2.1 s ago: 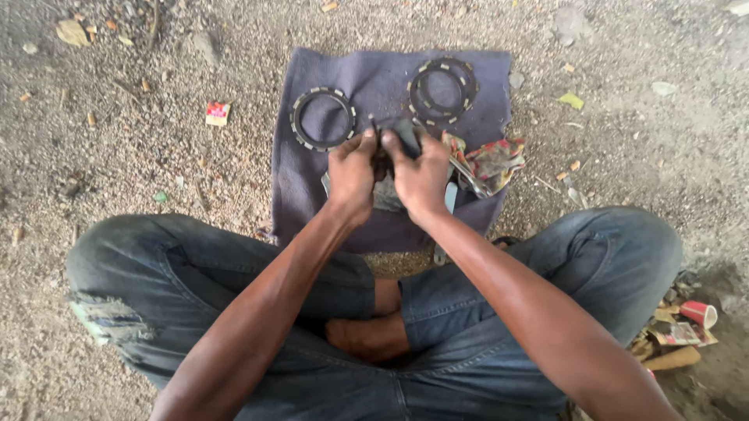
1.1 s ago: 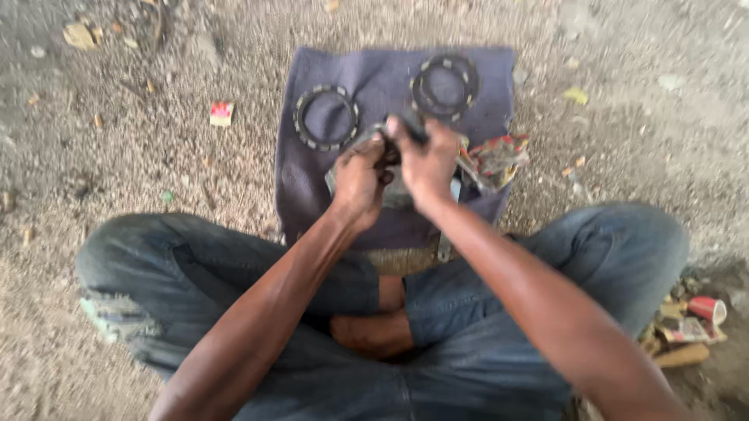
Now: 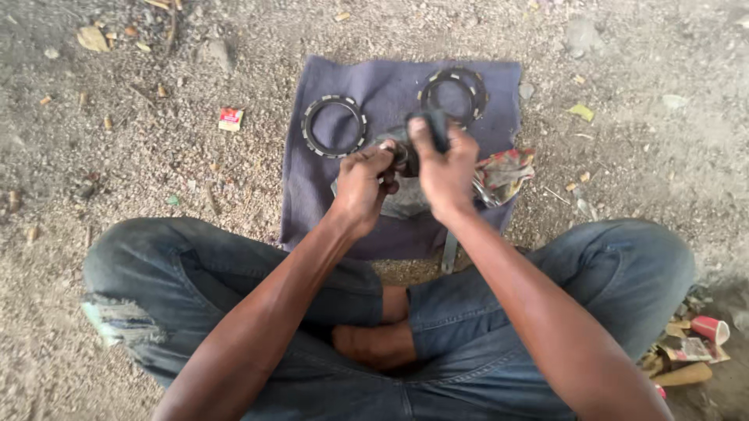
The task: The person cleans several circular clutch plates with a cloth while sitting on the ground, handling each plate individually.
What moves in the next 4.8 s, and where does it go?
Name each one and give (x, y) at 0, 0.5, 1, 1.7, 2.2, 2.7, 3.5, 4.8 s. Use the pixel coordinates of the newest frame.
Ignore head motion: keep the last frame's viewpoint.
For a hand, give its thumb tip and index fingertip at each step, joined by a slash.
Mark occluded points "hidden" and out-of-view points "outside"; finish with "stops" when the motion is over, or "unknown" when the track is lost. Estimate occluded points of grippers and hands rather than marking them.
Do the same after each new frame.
metal engine valve: (394, 151) (386, 151) (386, 146) (384, 150) (407, 162) (395, 150) (387, 155) (391, 160)
dark folded sandpaper piece: (431, 131) (427, 130) (414, 140) (428, 131) (419, 132) (409, 134) (407, 147) (411, 150)
right hand: (415, 122)/(412, 124) (414, 132)/(409, 129) (402, 142)/(401, 141) (423, 122)/(417, 127) (412, 131)/(413, 136) (403, 137)/(405, 139) (401, 148)/(416, 135) (403, 150)/(413, 149)

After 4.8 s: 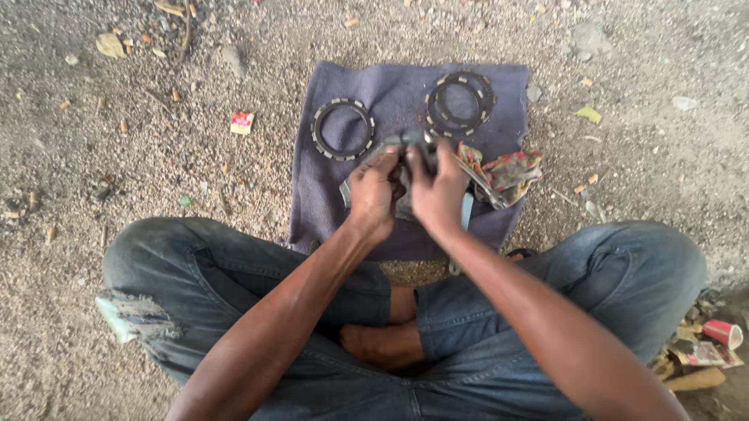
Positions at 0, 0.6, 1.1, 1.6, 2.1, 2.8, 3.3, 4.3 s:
metal engine valve: (399, 161) (397, 162) (391, 154) (384, 146) (403, 156) (420, 187) stops
dark folded sandpaper piece: (419, 152) (415, 141) (418, 140) (425, 136) (424, 143) (425, 155) stops
left hand: (391, 150)/(402, 152) (391, 152)/(391, 168) (396, 157)/(395, 173) (378, 145)/(385, 155) (399, 149)/(408, 163) (401, 171)/(405, 160) (392, 168)/(401, 154) (393, 173)/(401, 159)
right hand: (411, 151)/(421, 150) (408, 140)/(424, 148) (413, 140)/(428, 150) (420, 138)/(428, 131) (412, 141)/(424, 138) (406, 163)/(405, 152) stops

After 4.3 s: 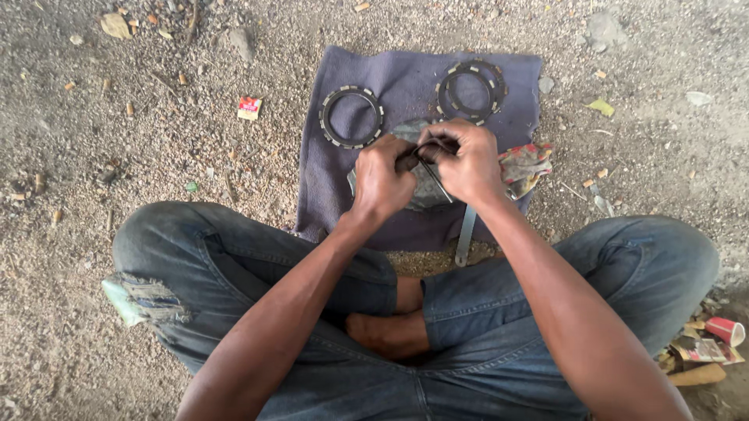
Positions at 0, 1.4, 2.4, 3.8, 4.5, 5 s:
metal engine valve: (433, 177) (432, 182) (426, 186) (398, 147) hidden hidden
left hand: (403, 163)/(412, 148) (402, 164)/(412, 151) (400, 163)/(409, 150) (402, 148)/(416, 153) (407, 144)/(407, 138) (402, 141)/(407, 153)
right hand: (421, 149)/(421, 137) (423, 153)/(425, 141) (419, 153)/(421, 145) (416, 140)/(419, 136) (422, 138)/(426, 153) (419, 134)/(422, 145)

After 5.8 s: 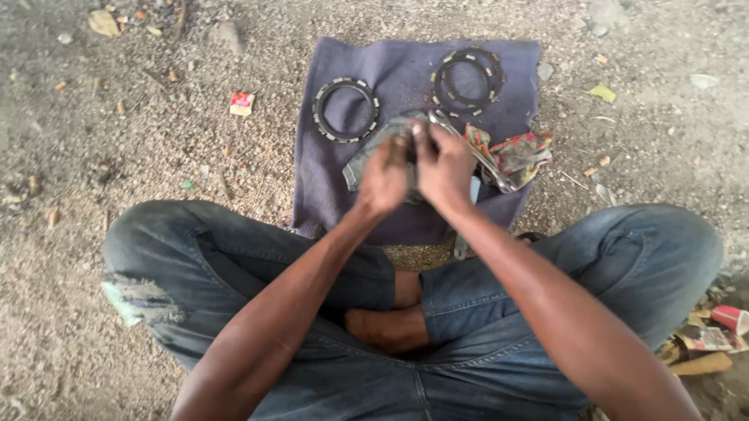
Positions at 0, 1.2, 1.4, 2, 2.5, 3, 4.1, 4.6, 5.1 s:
metal engine valve: hidden hidden hidden hidden (419, 149) (400, 143) hidden hidden hidden
dark folded sandpaper piece: (426, 138) (429, 129) (428, 129) (431, 133) (435, 122) (437, 129) (412, 152) (423, 148) (425, 146)
left hand: (398, 139)/(409, 147) (403, 144)/(409, 148) (401, 140)/(409, 150) (406, 143)/(412, 156) (411, 152)/(419, 160) (391, 134)/(401, 148) (386, 136)/(403, 137) (390, 138)/(403, 135) (396, 144)/(406, 150)
right hand: (417, 127)/(417, 124) (415, 118)/(419, 128) (415, 118)/(420, 127) (419, 126)/(419, 129) (425, 109)/(427, 119) (433, 108)/(435, 115) (405, 144)/(422, 137) (413, 135)/(425, 138) (414, 133)/(425, 137)

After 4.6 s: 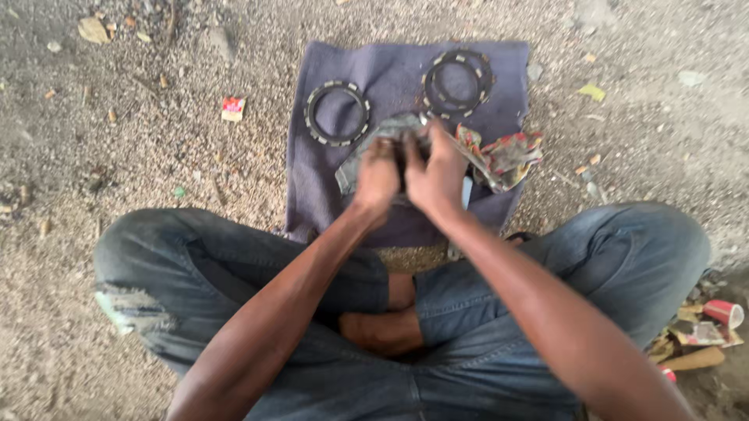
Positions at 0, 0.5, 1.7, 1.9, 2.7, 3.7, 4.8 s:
left hand: (386, 139)/(399, 136) (392, 145)/(402, 151) (394, 152)/(403, 150) (385, 134)/(402, 134) (394, 150)/(404, 151) stops

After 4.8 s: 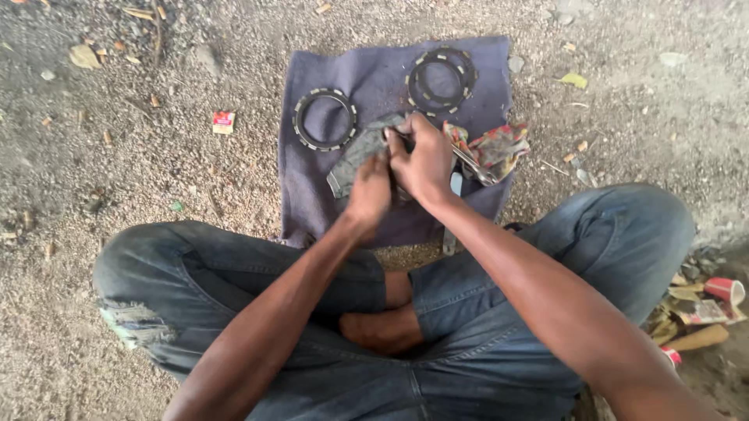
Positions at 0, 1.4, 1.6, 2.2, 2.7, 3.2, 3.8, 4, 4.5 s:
metal engine valve: hidden (368, 150) (381, 160) (372, 141) (370, 142) (364, 144) (405, 170) (393, 159) (399, 165)
dark folded sandpaper piece: (401, 143) (396, 148) (400, 146) (400, 151) (399, 154) (421, 131) hidden hidden hidden
left hand: (378, 154)/(387, 154) (373, 148)/(383, 155) (379, 150)/(391, 158) (375, 145)/(385, 154) (372, 146)/(384, 150) (380, 145)/(384, 153) (391, 127)/(421, 118) (374, 110)/(421, 109) (385, 121)/(434, 120)
right hand: (389, 133)/(402, 136) (383, 142)/(394, 128) (388, 140)/(399, 130) (387, 145)/(399, 145) (385, 145)/(401, 147) (409, 121)/(422, 124) (381, 168)/(395, 160) (382, 180)/(389, 166) (391, 177)/(391, 173)

